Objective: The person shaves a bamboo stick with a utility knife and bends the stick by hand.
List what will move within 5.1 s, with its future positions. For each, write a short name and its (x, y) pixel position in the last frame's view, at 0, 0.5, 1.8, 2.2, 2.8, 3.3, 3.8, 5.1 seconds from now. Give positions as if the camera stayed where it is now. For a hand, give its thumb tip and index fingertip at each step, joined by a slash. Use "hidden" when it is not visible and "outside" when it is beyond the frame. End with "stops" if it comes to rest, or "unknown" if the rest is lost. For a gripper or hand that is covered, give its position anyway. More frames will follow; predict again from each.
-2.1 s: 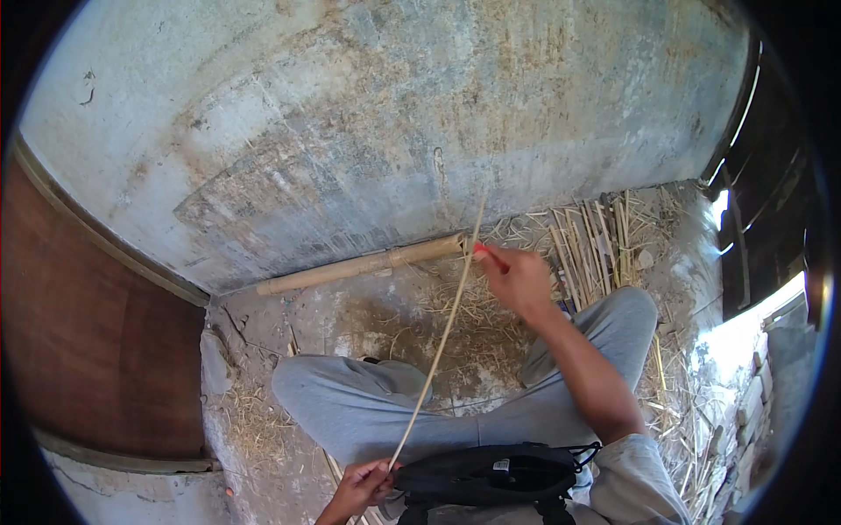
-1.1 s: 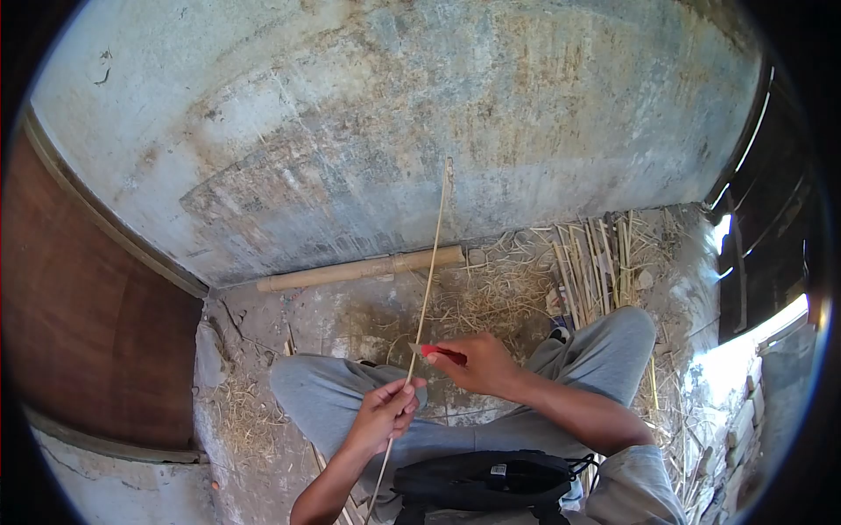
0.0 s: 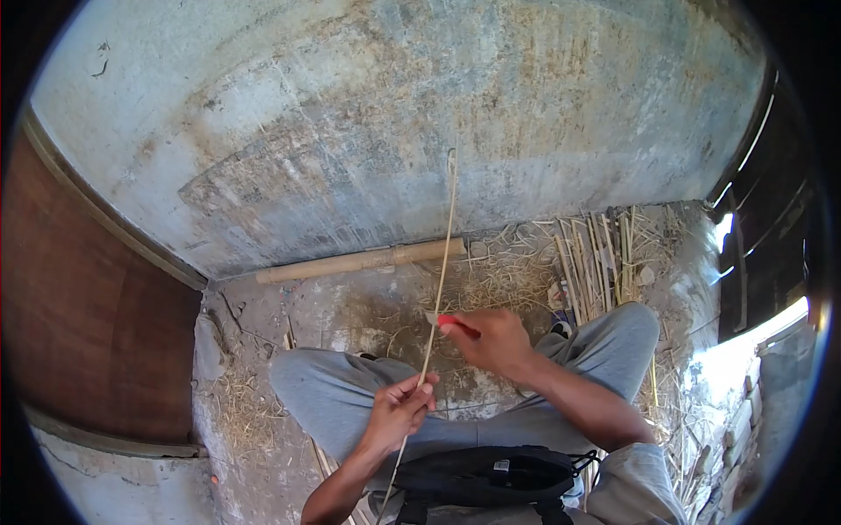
thin bamboo stick: (431, 339) (426, 342) (427, 390) (400, 363) (422, 326) (425, 311) (421, 315) (417, 331)
red utility knife: (457, 324) (455, 320) (516, 258) (507, 264) (438, 366) (437, 368) (433, 362) (434, 359)
left hand: (428, 386)/(437, 381) (420, 402)/(426, 392) (375, 493)/(381, 477) (363, 472)/(384, 469) (398, 390)/(417, 388) (397, 373)/(418, 386) stops
right hand: (448, 334)/(457, 324) (447, 327)/(457, 318) (505, 256)/(507, 253) (502, 262)/(504, 260) (430, 379)/(427, 363) (431, 377)/(431, 357) (425, 374)/(432, 358) (428, 367)/(436, 354)

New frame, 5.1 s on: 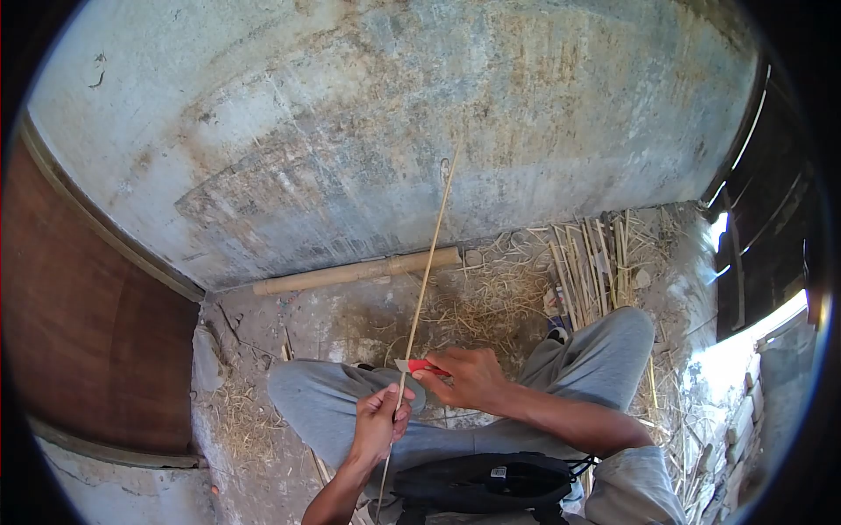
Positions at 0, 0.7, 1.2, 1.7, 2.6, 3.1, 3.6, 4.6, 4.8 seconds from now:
thin bamboo stick: (411, 341) (426, 356) (417, 381) (398, 395) (377, 390) (432, 371) (416, 347) (420, 244) (416, 247)
red utility knife: (428, 369) (479, 298) (504, 272) (488, 281) (482, 298) (495, 291) (542, 263) (561, 266) (558, 266)
left hand: (394, 383)/(412, 397) (380, 438)/(396, 451) (358, 467)/(374, 479) (340, 490)/(355, 503) (329, 477)/(340, 491) (358, 470)/(378, 468) (349, 406)/(344, 409) (342, 273)/(340, 274) (343, 274)/(340, 276)
right hand: (422, 376)/(431, 363) (467, 300)/(474, 295) (494, 271)/(498, 266) (480, 282)/(484, 277) (461, 298)/(468, 312) (468, 299)/(470, 311) (523, 246)/(526, 262) (558, 241)/(551, 242) (555, 241)/(549, 243)

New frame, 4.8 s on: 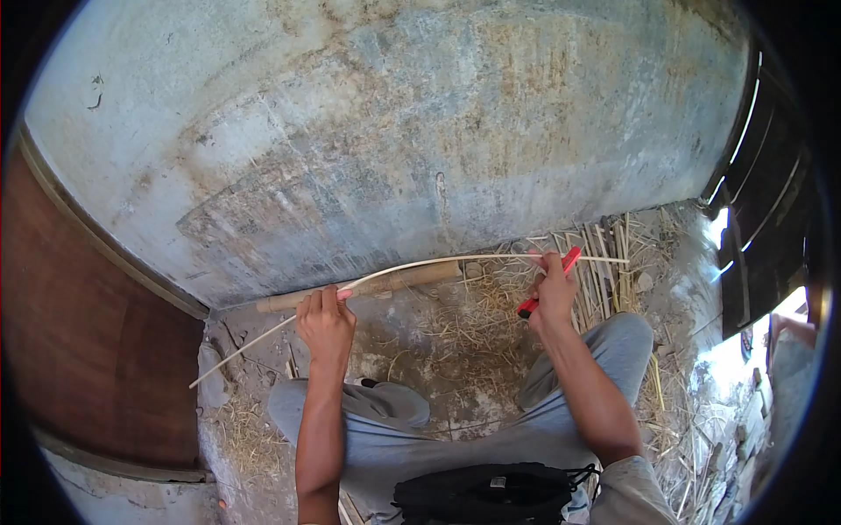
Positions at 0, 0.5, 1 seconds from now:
thin bamboo stick: (410, 264) (410, 266) (414, 282)

